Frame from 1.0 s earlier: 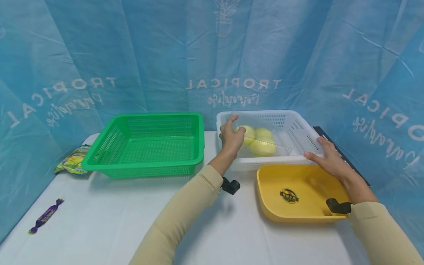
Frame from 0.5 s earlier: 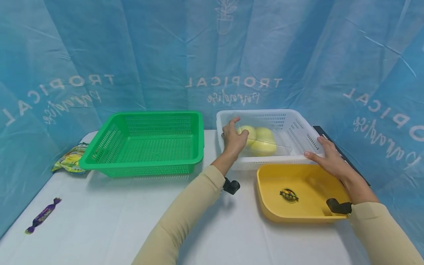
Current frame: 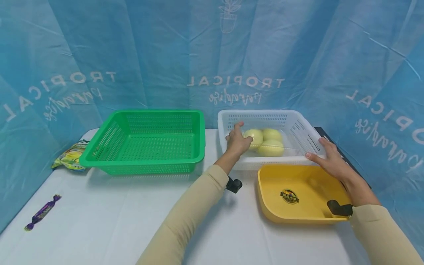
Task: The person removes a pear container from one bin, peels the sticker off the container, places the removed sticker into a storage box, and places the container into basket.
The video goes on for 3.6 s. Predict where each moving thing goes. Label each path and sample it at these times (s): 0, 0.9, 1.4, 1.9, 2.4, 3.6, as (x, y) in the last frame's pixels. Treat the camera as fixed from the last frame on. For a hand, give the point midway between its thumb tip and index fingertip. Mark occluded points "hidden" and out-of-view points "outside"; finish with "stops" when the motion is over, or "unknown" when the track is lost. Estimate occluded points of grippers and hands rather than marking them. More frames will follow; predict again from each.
left hand: (241, 130) (240, 128) (241, 129) (239, 137) (235, 144) (197, 159)

